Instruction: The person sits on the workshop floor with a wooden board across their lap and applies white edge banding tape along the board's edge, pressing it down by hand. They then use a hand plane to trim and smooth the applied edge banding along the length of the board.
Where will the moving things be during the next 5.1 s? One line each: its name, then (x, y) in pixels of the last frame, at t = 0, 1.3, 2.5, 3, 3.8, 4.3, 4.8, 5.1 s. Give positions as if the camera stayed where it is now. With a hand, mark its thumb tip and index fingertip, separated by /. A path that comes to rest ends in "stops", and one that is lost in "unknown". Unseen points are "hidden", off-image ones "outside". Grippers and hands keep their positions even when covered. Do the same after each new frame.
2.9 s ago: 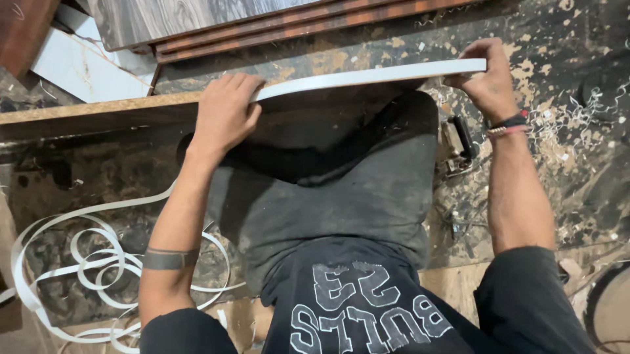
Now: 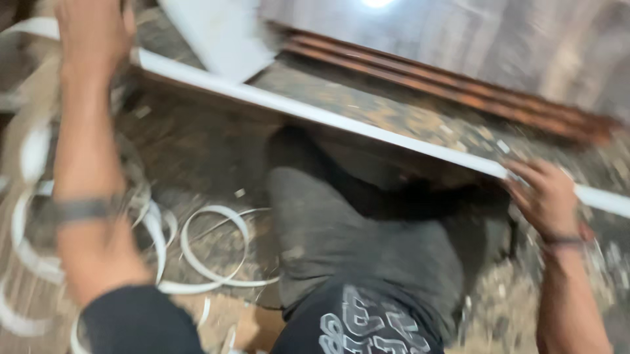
long dark laminated wooden board: (295, 133) (418, 166) (396, 160) (401, 158) (356, 147) stops
white edge banding tape: (295, 109) (434, 149) (407, 144) (410, 144) (363, 128) stops
metal clothes iron with black handle: hidden (498, 234) (606, 205) (572, 193) (508, 169) (580, 190) (626, 218) (528, 177)
right hand: (503, 181)/(507, 167) (515, 226)/(510, 224) outside/(629, 176) unknown

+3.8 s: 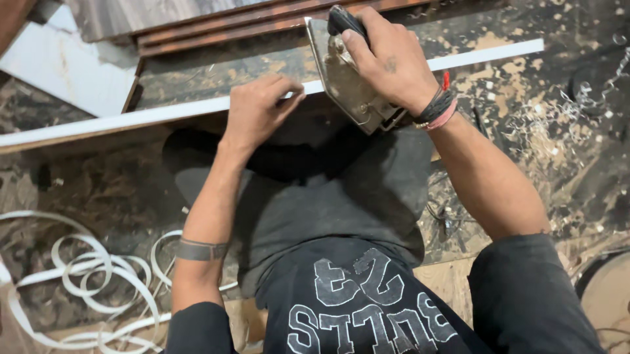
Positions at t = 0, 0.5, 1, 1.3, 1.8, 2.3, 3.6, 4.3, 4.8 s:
long dark laminated wooden board: (202, 130) (195, 129) (200, 130) (197, 130) (194, 129) (195, 129) (235, 125) (239, 123) (188, 141)
white edge banding tape: (197, 108) (193, 110) (199, 111) (196, 111) (195, 113) (195, 112) (243, 102) (243, 101) (94, 128)
metal clothes iron with black handle: (349, 77) (453, 57) (531, 58) (376, 75) (426, 60) hidden (490, 47) (425, 53) (219, 105)
left hand: (303, 95)/(298, 91) (288, 100)/(280, 96) (285, 100)/(279, 96) (282, 103)/(278, 97) (279, 103)/(274, 96) (280, 100)/(275, 95) (233, 111)/(227, 98) (235, 110)/(228, 97) (195, 116)/(183, 103)
right hand: (347, 32)/(354, 23) (475, 13)/(477, 24) (571, 9)/(561, 22) (388, 38)/(381, 26) (453, 28)/(445, 24) unknown

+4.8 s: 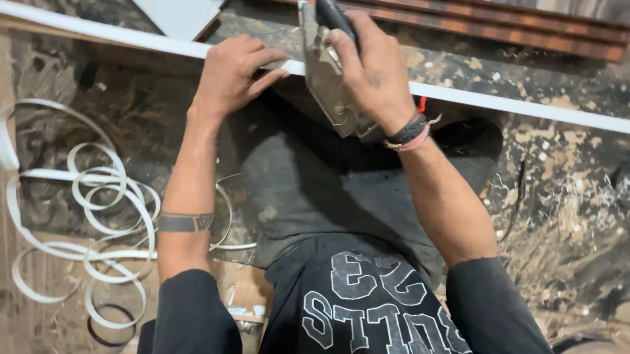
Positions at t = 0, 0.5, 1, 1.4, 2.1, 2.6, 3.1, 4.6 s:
long dark laminated wooden board: (271, 96) (251, 80) (227, 74) (241, 75) (220, 75) (255, 80) (263, 80) (286, 92)
white edge banding tape: (192, 49) (258, 55) (219, 46) (240, 53) (214, 49) (256, 61) (265, 62) (296, 73)
metal clothes iron with black handle: (330, 74) (283, 70) (235, 64) (368, 71) (233, 70) (504, 92) (473, 80) outside
left hand: (288, 75)/(283, 57) (249, 61)/(242, 47) (210, 52)/(209, 36) (210, 57)/(206, 44) (208, 57)/(205, 41) (201, 64)/(198, 49) (199, 63)/(197, 50) (172, 61)/(169, 54)
right hand: (336, 31)/(339, 16) (295, 12)/outside outside (402, 29)/(403, 25) (231, 13)/(244, 4) (549, 64)/(543, 70) (509, 51)/(504, 48) outside

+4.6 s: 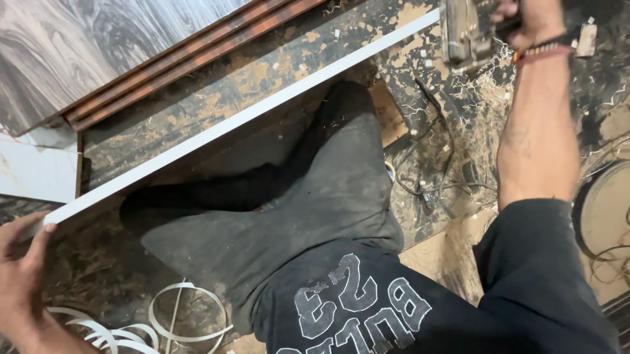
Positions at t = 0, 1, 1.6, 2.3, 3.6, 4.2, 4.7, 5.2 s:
long dark laminated wooden board: (177, 175) (171, 179) (141, 188) (146, 182) (158, 184) (162, 183) (167, 181) (155, 183)
white edge banding tape: (172, 154) (164, 160) (123, 178) (127, 170) (146, 168) (158, 163) (164, 158) (149, 165)
metal clothes iron with black handle: (471, 31) (395, 105) stops
left hand: (51, 230)/(44, 228) (56, 229)/(49, 223) (68, 220)/(58, 211) (252, 74)/(237, 77) (101, 134)/(98, 148) (92, 144)/(104, 160) (114, 144)/(113, 162) (102, 145)/(104, 155)
right hand: outside outside (129, 146)/(116, 115) (311, 43)/(307, 44) (298, 59)/(308, 55) (285, 37)/(279, 34) (301, 39)/(292, 0) (254, 108)/(226, 78)

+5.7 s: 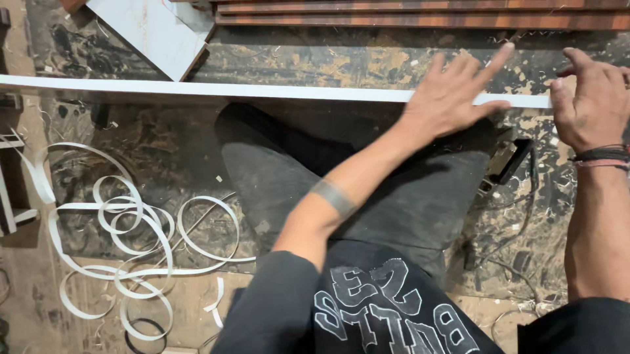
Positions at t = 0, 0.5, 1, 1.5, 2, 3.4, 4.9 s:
long dark laminated wooden board: (276, 110) (260, 106) (339, 109) (320, 115) (431, 114) (445, 126) (387, 122)
white edge banding tape: (276, 91) (257, 89) (229, 88) (301, 93) (401, 91) (281, 93) (233, 91)
metal clothes iron with black handle: (507, 164) (507, 164) (507, 164) (507, 164) (507, 164) (532, 95) (431, 88)
left hand: (495, 97)/(489, 40) (232, 101)/(212, 61) (229, 102)/(200, 81) (246, 105)/(238, 86) (378, 105)/(379, 85) (366, 102)/(361, 90) (318, 100)/(313, 85)
right hand: (555, 85)/(568, 58) (543, 82)/(540, 64) (262, 106)/(251, 58) (365, 96)/(358, 77) (586, 131)/(625, 122) (573, 40)/(559, 55) (447, 45)/(441, 52)

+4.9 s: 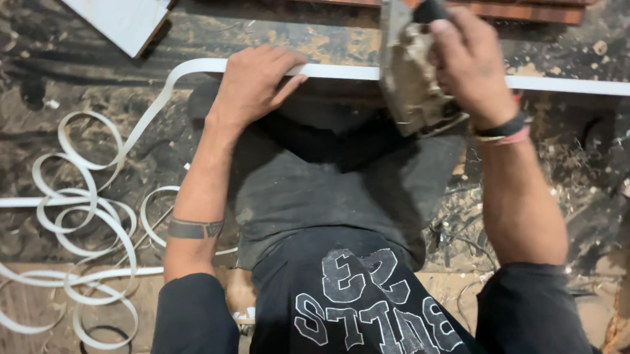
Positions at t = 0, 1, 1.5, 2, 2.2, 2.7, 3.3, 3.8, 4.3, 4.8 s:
long dark laminated wooden board: (374, 103) (405, 104) (369, 105) (389, 105) (386, 106) (412, 119) (438, 125) (429, 123) (386, 112) (435, 115)
white edge banding tape: (207, 65) (235, 66) (233, 66) (197, 60) (194, 60) (148, 110) (156, 96) (167, 91) (233, 62) (225, 59)
metal clothes iron with black handle: (418, 69) (471, 74) (409, 67) (250, 67) (246, 67) (238, 68) (246, 64) (226, 65) (411, 67) (253, 64)
left hand: (302, 78)/(297, 62) (216, 75)/(209, 64) (219, 74)/(212, 63) (194, 67)/(188, 50) (190, 68)/(184, 48) (218, 71)/(214, 55) stops
right hand: (438, 23)/(430, 30) (507, 35)/(495, 45) (430, 22)/(423, 30) (248, 26)/(231, 13) (234, 12)/(232, 12) outside/(226, 19) outside/(233, 14) (190, 5)/(204, 4) (445, 19)/(428, 28) (229, 16)/(239, 13)

